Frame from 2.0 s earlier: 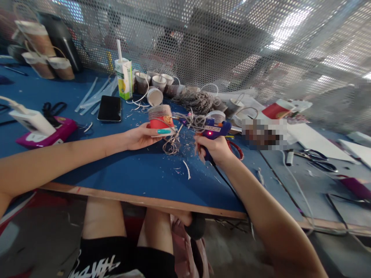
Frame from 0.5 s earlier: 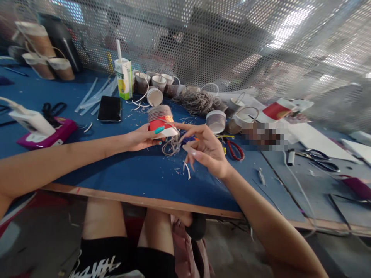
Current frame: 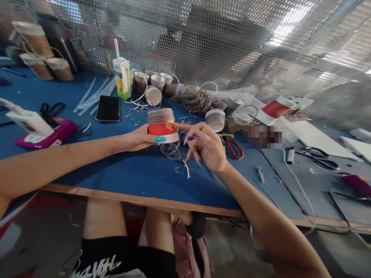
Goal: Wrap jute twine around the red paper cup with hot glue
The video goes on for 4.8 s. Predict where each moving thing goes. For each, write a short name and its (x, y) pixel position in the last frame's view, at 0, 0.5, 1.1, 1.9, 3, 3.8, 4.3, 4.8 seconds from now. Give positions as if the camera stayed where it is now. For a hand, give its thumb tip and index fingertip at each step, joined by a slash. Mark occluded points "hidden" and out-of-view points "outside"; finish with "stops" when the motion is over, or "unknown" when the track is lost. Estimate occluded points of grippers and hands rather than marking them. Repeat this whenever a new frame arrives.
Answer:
blue hot glue gun: (187, 137) (187, 137) (187, 137) (187, 137) (187, 137) (211, 117) (212, 129) (212, 131)
left hand: (163, 140)/(170, 129) (165, 142)/(171, 130) (165, 141)/(172, 128) (162, 140)/(170, 128) (161, 135)/(166, 126) (156, 129)/(166, 128) (159, 128)/(166, 129) (160, 130)/(166, 129)
right hand: (199, 129)/(193, 138) (196, 137)/(189, 146) (215, 121)/(203, 138) (208, 113)/(197, 131) (227, 115)/(207, 140) (197, 125)/(200, 127) (185, 134)/(194, 143) (188, 137)/(197, 143)

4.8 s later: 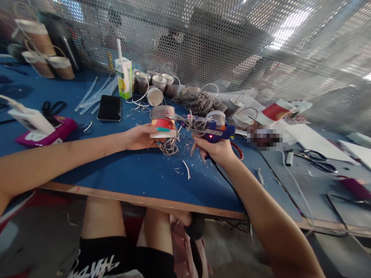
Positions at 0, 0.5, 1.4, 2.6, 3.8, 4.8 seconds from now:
blue hot glue gun: (213, 132) (214, 132) (215, 129) (191, 136) stops
left hand: (161, 130)/(167, 129) (161, 130)/(166, 129) (158, 128)/(165, 128) (158, 133)/(169, 128) (152, 132)/(171, 131) (160, 141)/(171, 134)
right hand: (188, 138)/(198, 144) (191, 139)/(199, 143) (196, 139)/(202, 142) (189, 149)/(186, 143) (191, 140)/(199, 122) (169, 156)/(190, 131)

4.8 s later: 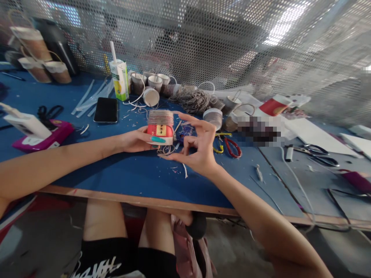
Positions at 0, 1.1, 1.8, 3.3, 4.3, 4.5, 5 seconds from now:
red paper cup partly wrapped in twine: (161, 127) (155, 115) (156, 116) (159, 121) stops
blue hot glue gun: (187, 134) (207, 120) (220, 118) (207, 131) stops
left hand: (156, 141)/(167, 134) (149, 122)/(163, 123) (149, 123)/(164, 123) (157, 133)/(164, 124) (157, 131)/(162, 123) stops
right hand: (165, 156)/(185, 129) (201, 125)/(204, 129) (195, 122)/(202, 129) (184, 137)/(192, 140) stops

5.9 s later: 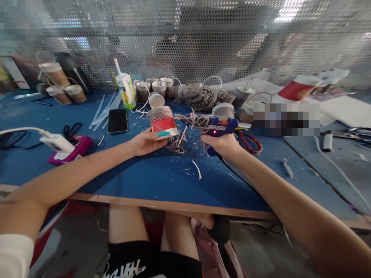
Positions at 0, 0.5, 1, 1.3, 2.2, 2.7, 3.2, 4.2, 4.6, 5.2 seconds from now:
red paper cup partly wrapped in twine: (163, 123) (164, 122) (162, 122) (163, 122) (166, 130) (167, 131) (168, 130) (166, 128) (177, 123) (164, 130)
blue hot glue gun: (218, 126) (210, 124) (196, 138) stops
left hand: (161, 135)/(167, 125) (160, 133)/(166, 128) (158, 128)/(166, 131) (157, 129)/(168, 133) (168, 143)/(175, 133) (173, 146)/(177, 133) (173, 145)/(177, 134) (167, 146)/(176, 131) (168, 148)/(177, 135) (151, 118)/(148, 110)
right hand: (199, 138)/(206, 140) (195, 133)/(209, 132) (190, 151)/(190, 138) (194, 136)/(195, 140) (207, 122)/(200, 135) (190, 147)/(189, 152) (206, 135)/(202, 151) (206, 127)/(194, 142) (212, 109)/(204, 131) (217, 113)/(217, 113)

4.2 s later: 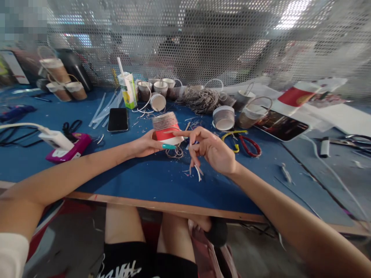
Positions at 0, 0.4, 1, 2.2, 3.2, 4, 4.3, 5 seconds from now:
red paper cup partly wrapped in twine: (167, 129) (178, 124) (165, 130) (170, 126) (162, 115) (170, 122) (159, 112) (161, 118)
blue hot glue gun: (194, 137) (194, 137) (194, 137) (194, 137) (194, 137) (194, 137) (194, 137) (227, 116)
loose length of jute twine: (174, 152) (174, 152) (174, 152) (181, 147) (161, 150) stops
left hand: (167, 146)/(177, 132) (168, 149)/(178, 136) (152, 118)/(150, 110) (171, 136)/(171, 128) (157, 121)/(168, 122) (160, 132)/(170, 127) (154, 119)/(167, 117) (153, 127)/(168, 123)
right hand: (208, 129)/(196, 143) (215, 111)/(205, 133) (219, 115)/(218, 116) (184, 141)/(185, 121) (222, 118)/(219, 124) (214, 118)/(207, 134) (204, 135)/(214, 125) (214, 116)/(214, 125)

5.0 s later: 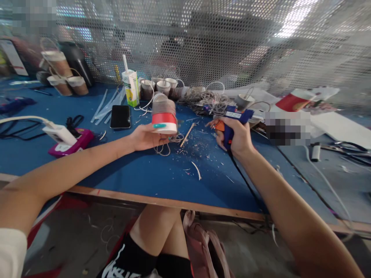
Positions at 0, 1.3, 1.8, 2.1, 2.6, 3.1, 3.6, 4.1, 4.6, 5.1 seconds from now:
blue hot glue gun: (230, 118) (215, 135) (215, 135) (215, 135) (216, 134) (218, 133) (217, 133) (218, 132) (201, 137) (195, 136)
left hand: (157, 125)/(170, 122) (165, 133)/(173, 126) (167, 134)/(173, 126) (168, 135)/(174, 126) (168, 136)/(173, 125) (164, 135)/(172, 126) (165, 134)/(173, 126) (162, 135)/(172, 125) (163, 127)/(168, 122) (164, 128)/(174, 128)
right hand: (216, 117)/(215, 126) (189, 139)/(204, 155) (188, 139)/(204, 154) (189, 140)/(202, 151) (194, 142)/(203, 150) (196, 142)/(204, 151) (197, 142)/(205, 151) (198, 142)/(205, 150) (186, 143)/(206, 127) (193, 145)/(192, 145)

